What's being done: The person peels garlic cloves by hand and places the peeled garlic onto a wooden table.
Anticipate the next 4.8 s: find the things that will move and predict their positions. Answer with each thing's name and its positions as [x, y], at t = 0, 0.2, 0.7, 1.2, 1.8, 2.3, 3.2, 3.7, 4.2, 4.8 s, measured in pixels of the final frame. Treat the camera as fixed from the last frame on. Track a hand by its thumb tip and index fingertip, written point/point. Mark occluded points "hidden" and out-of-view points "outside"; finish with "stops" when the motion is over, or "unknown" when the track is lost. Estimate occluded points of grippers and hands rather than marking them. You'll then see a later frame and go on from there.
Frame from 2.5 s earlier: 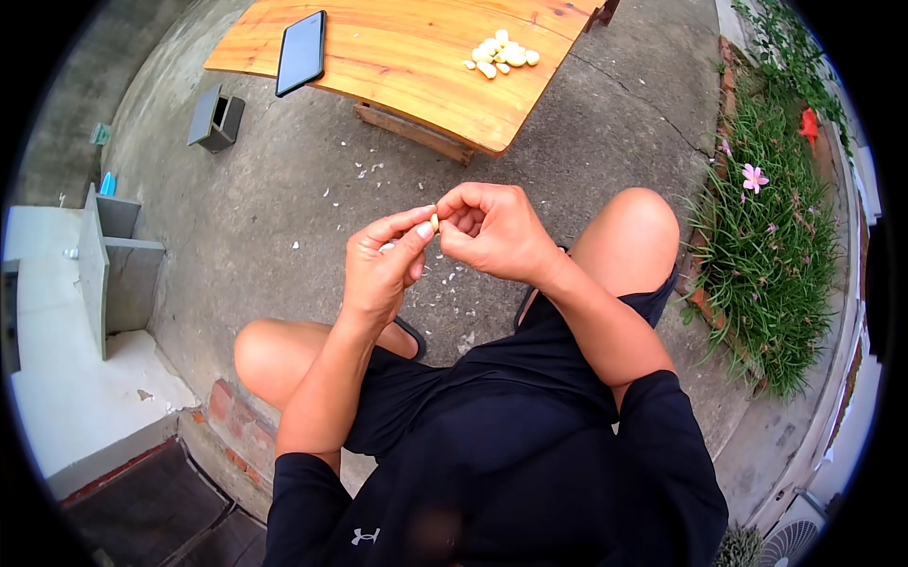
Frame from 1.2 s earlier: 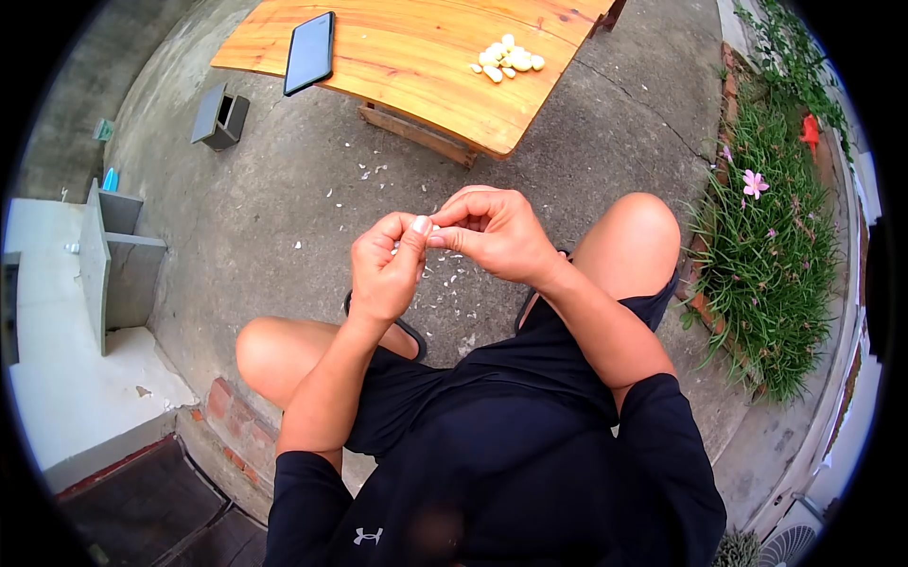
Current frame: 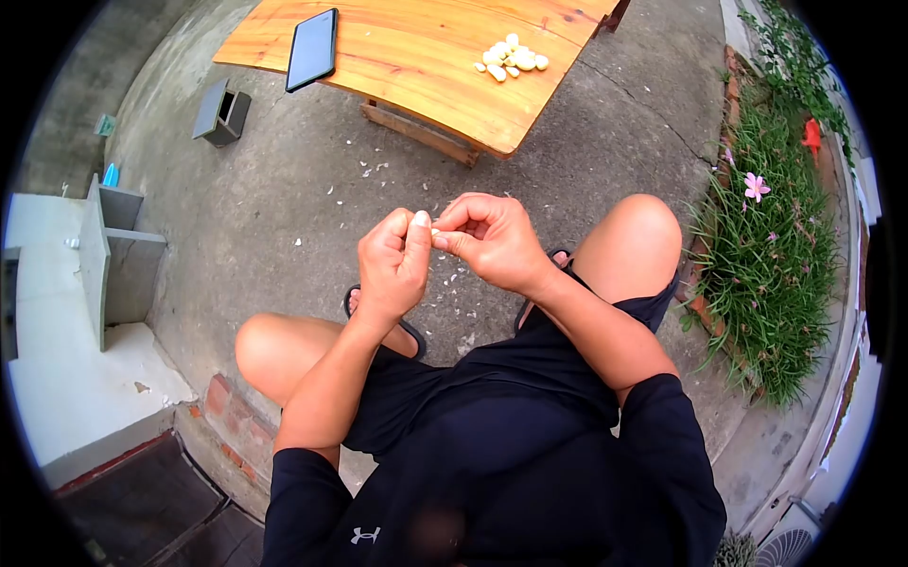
left hand: [423, 215]/[417, 245] [417, 213]/[418, 245] [414, 205]/[426, 221] [423, 220]/[421, 218] [417, 214]/[419, 219] [410, 210]/[414, 206] [422, 216]/[424, 220] [418, 215]/[421, 235] [429, 222]/[431, 214] [434, 231]/[429, 208]
right hand: [437, 238]/[440, 236] [436, 240]/[436, 240] [433, 231]/[436, 228] [439, 231]/[446, 221] [433, 232]/[433, 221] [433, 232]/[432, 206] [432, 229]/[440, 216] [432, 243]/[436, 229] [441, 222]/[447, 204] [442, 215]/[439, 208]

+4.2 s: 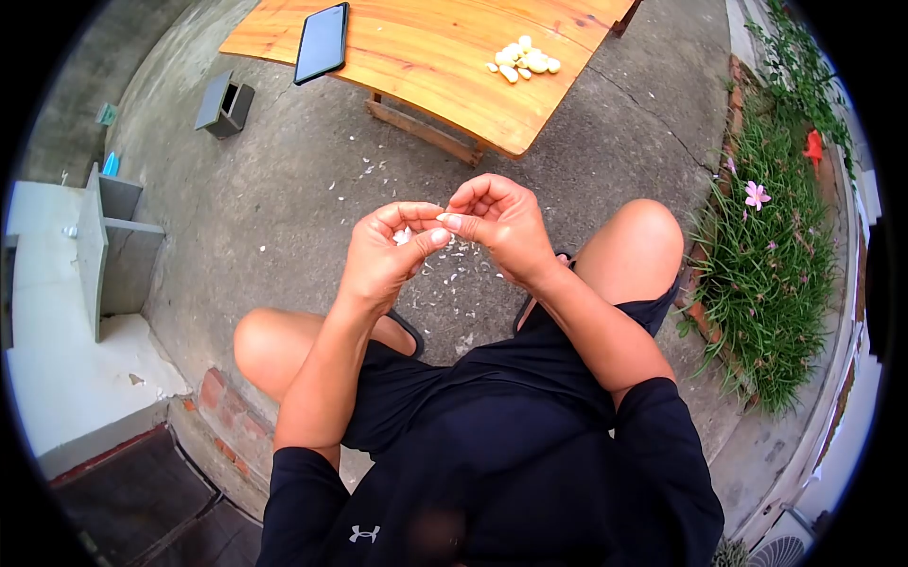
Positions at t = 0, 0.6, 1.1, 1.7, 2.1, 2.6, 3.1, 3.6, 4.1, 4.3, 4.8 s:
small garlic clove: [444, 217] [443, 223] [440, 223] [447, 232] [443, 218] [449, 214] [438, 208] [456, 181] [515, 67] [516, 71] hidden
left hand: [438, 220]/[439, 212] [441, 229]/[437, 206] [439, 227]/[431, 195] [442, 236]/[433, 192] [435, 223]/[428, 201] [444, 222]/[446, 217] [429, 212]/[438, 212] [402, 198]/[423, 213] [396, 203]/[431, 182] [377, 187]/[427, 175] [365, 185]/[421, 166]
right hand: [449, 220]/[456, 203] [450, 214]/[446, 206] [448, 218]/[446, 213] [447, 218]/[444, 221] [449, 211]/[432, 209] [457, 200]/[449, 211] [448, 207]/[437, 187] [474, 188]/[472, 177] [534, 77]/[526, 70] [527, 77]/[528, 68] [439, 225]/[419, 211]

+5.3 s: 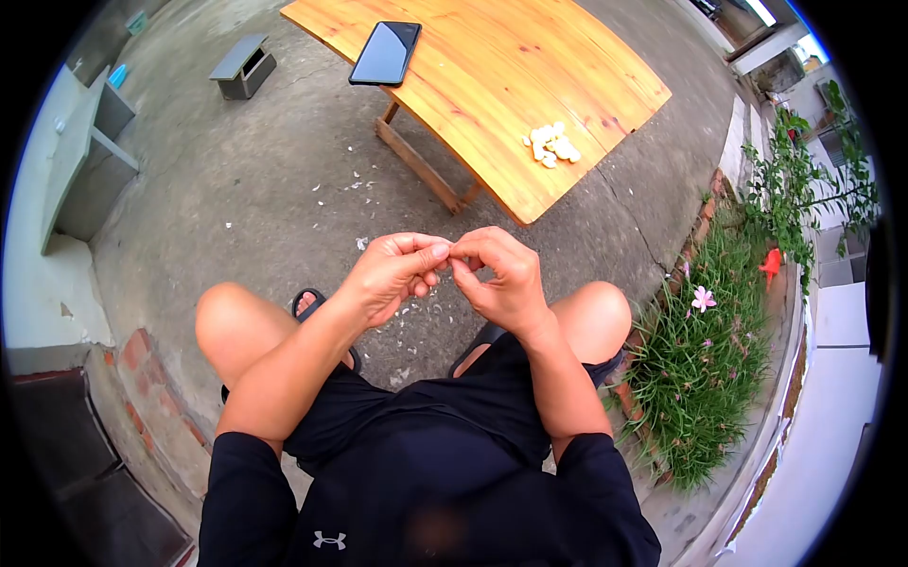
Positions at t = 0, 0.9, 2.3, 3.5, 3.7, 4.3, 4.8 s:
right hand: [459, 259]/[458, 248] [458, 256]/[458, 247] [450, 274]/[454, 268] [484, 253]/[488, 251] [476, 255]/[482, 253] [460, 255]/[459, 245] [456, 255]/[454, 251]

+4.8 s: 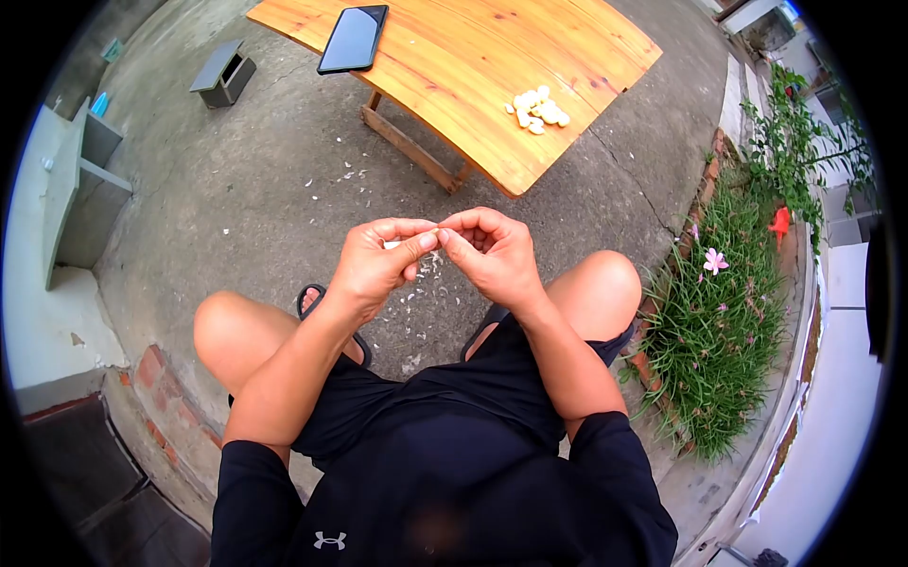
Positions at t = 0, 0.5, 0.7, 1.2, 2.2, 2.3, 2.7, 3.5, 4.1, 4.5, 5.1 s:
right hand: [445, 236]/[442, 231] [447, 240]/[445, 236] [446, 241]/[445, 240] [444, 239]/[449, 236] [454, 241]/[455, 231] [451, 240]/[454, 234] [449, 251]/[453, 250] [447, 252]/[456, 248] stops

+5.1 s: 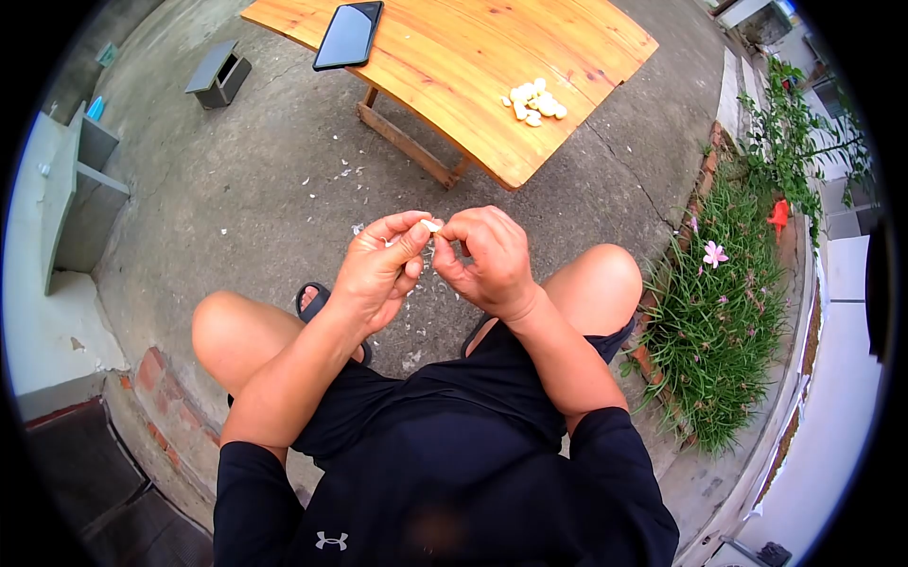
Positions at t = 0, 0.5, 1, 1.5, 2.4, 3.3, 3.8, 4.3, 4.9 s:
handful of unpeeled garlic cloves: [389, 244] [389, 243] [385, 237] [394, 266] hidden [395, 243] [397, 256] [398, 268] [394, 246]
left hand: [422, 225]/[426, 219] [422, 225]/[425, 219] [422, 223]/[423, 214] [416, 219]/[428, 225] [420, 217]/[429, 239] [427, 232]/[435, 218] [422, 227]/[430, 216] [429, 232]/[439, 217] [430, 239]/[437, 212]
right hand: [441, 243]/[454, 234] [438, 242]/[449, 235] [459, 226]/[461, 231] [448, 236]/[444, 221] [445, 242]/[452, 237] [472, 230]/[474, 226] [452, 242]/[451, 231] [451, 238]/[458, 234] [465, 227]/[470, 225]

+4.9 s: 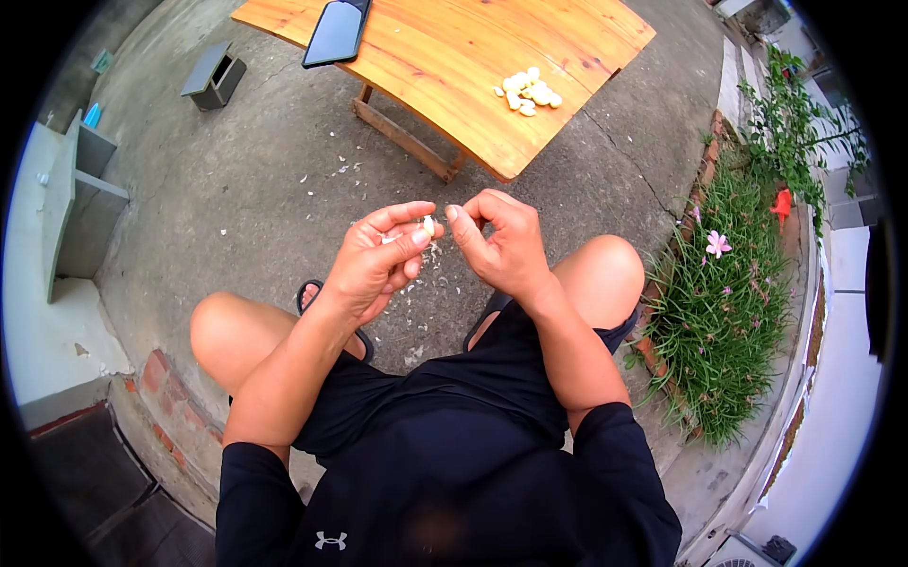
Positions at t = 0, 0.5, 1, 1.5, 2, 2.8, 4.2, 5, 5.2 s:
small garlic clove: [428, 227] [424, 223] [429, 229] [433, 234] [432, 233] [426, 228] [416, 238] [427, 252] [426, 252]
handful of unpeeled garlic cloves: [387, 242] [388, 264] [390, 265] [392, 267] [393, 266] [381, 239] hidden hidden hidden
left hand: [424, 234]/[430, 206] [418, 225]/[426, 216] [423, 229]/[427, 220] [426, 233]/[440, 222] [424, 228]/[443, 222] [419, 225]/[424, 223] [408, 219]/[414, 238] [428, 226]/[431, 258] [424, 219]/[429, 258]
right hand: [459, 220]/[464, 219] [443, 233]/[439, 221] [442, 236]/[447, 229] [438, 233]/[447, 222] [446, 233]/[449, 224] [432, 236]/[437, 233] [428, 242]/[427, 238] [431, 252]/[433, 248] [431, 252]/[432, 248]

